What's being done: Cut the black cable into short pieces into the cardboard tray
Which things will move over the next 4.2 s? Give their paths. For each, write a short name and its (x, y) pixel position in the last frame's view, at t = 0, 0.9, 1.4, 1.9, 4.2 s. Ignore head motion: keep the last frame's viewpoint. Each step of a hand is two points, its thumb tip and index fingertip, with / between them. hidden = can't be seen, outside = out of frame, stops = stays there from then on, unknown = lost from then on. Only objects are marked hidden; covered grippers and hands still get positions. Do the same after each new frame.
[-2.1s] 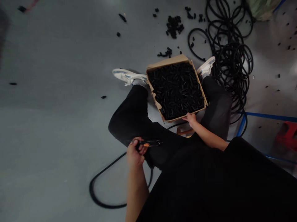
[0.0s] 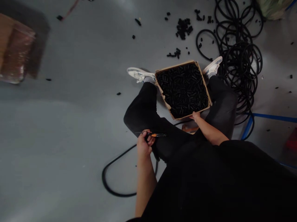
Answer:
cardboard tray of black cable pieces: (183, 90) (181, 90) (181, 92) (179, 90) (175, 91)
long black cable: (104, 175) (107, 171) (107, 162) (118, 150) (127, 145)
right hand: (193, 112)/(192, 110) (189, 112)/(189, 113) (204, 87)/(203, 82) (200, 86)/(200, 85) (198, 90)/(197, 89)

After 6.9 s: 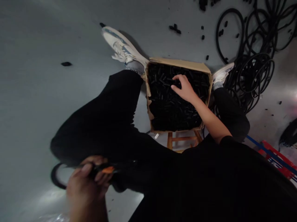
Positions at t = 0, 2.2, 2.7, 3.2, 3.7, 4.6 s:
orange and black scissors: (107, 170) (180, 170) (196, 151) (195, 143) (192, 146) (191, 138)
long black cable: (54, 175) outside outside outside outside (87, 210)
left hand: (93, 166)/(99, 166) (178, 171)/(173, 166) (193, 148)/(192, 145) (191, 151)/(190, 142) (177, 139)/(176, 133) (180, 133)/(181, 127)
right hand: (172, 86)/(172, 80) (180, 141)/(181, 143) (191, 160)/(193, 146) (190, 147)/(194, 137) (186, 151)/(189, 141) (182, 141)/(189, 136)

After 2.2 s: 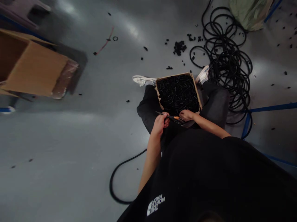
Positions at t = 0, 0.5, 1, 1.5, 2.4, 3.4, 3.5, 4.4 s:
orange and black scissors: (173, 118) (188, 113) (188, 110) (186, 112) (183, 108) (186, 108) (186, 109) (184, 110)
long black cable: (111, 182) (115, 170) (114, 163) (119, 158) (125, 153) (132, 143) stops
left hand: (168, 113)/(167, 115) (184, 109)/(183, 109) (186, 116)/(184, 111) (173, 109)/(173, 107) (177, 108)/(177, 106) (175, 108)/(175, 106) (174, 107)/(173, 104) (177, 107)/(178, 108)
right hand: (179, 115)/(180, 116) (183, 117)/(186, 112) (183, 111)/(187, 107) (180, 113)/(184, 111) (177, 109)/(183, 108) (180, 111)/(186, 109) (179, 111)/(185, 109) (177, 112)/(184, 110)

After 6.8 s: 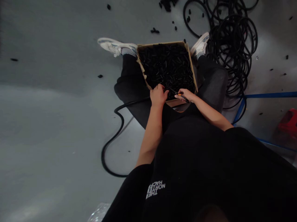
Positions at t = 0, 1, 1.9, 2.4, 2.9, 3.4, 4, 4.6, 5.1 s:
long black cable: (120, 130) (78, 159) (112, 115) (109, 121) (112, 128) (115, 128) (121, 128) (121, 128) (124, 130)
left hand: (167, 92)/(165, 88) (174, 89)/(172, 91) (171, 91)/(174, 90) (172, 91)/(172, 89) (172, 90)/(170, 89) (169, 91)/(167, 86) (169, 94)/(169, 93) (165, 92)/(165, 97) (168, 92)/(168, 91)

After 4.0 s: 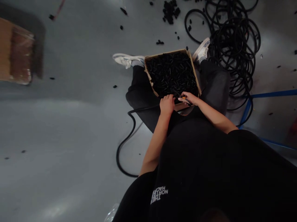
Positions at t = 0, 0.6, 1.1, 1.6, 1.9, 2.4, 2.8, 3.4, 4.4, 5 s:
long black cable: (132, 132) (131, 132) (134, 133) (133, 135) (130, 134) (137, 130) (134, 129) (125, 133) (128, 132) (123, 133)
left hand: (173, 98)/(174, 97) (170, 96)/(170, 101) (172, 97)/(172, 95) (173, 96)/(175, 97) (168, 92)/(169, 96) (169, 92)/(167, 88) (176, 99)/(175, 95) (173, 93)/(175, 93) (174, 93)/(172, 88) (175, 91)/(176, 91)
right hand: (176, 100)/(181, 98) (175, 102)/(181, 99) (175, 99)/(180, 98) (175, 99)/(181, 98) (176, 99)/(182, 97) (178, 101)/(181, 99) (176, 102)/(181, 100) (175, 97)/(185, 95) (174, 98)/(183, 94) (176, 96)/(186, 93)

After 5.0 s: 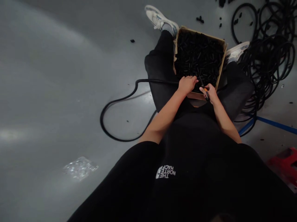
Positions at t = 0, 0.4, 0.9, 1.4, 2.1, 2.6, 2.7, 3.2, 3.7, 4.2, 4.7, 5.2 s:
orange and black scissors: (205, 89) (203, 89) (204, 90) (203, 91) (197, 92) stops
long black cable: (128, 97) (128, 96) (130, 97) (135, 100) (151, 100) (185, 81) (186, 76) (161, 85) (162, 84) (158, 88) (157, 90) (159, 88)
left hand: (197, 81)/(197, 81) (196, 79)/(194, 83) (196, 80)/(194, 85) (194, 81)/(194, 73) (194, 83)/(191, 85) (193, 80)/(187, 82) (192, 78)/(188, 77) (192, 83)/(190, 80) (195, 81)/(189, 86) (193, 80)/(186, 87) (192, 83)/(188, 81) (193, 84)/(191, 81)
right hand: (196, 86)/(205, 88) (194, 87)/(204, 87) (194, 87)/(204, 88) (195, 87)/(202, 89) (194, 92)/(199, 89) (195, 93)/(198, 88) stops

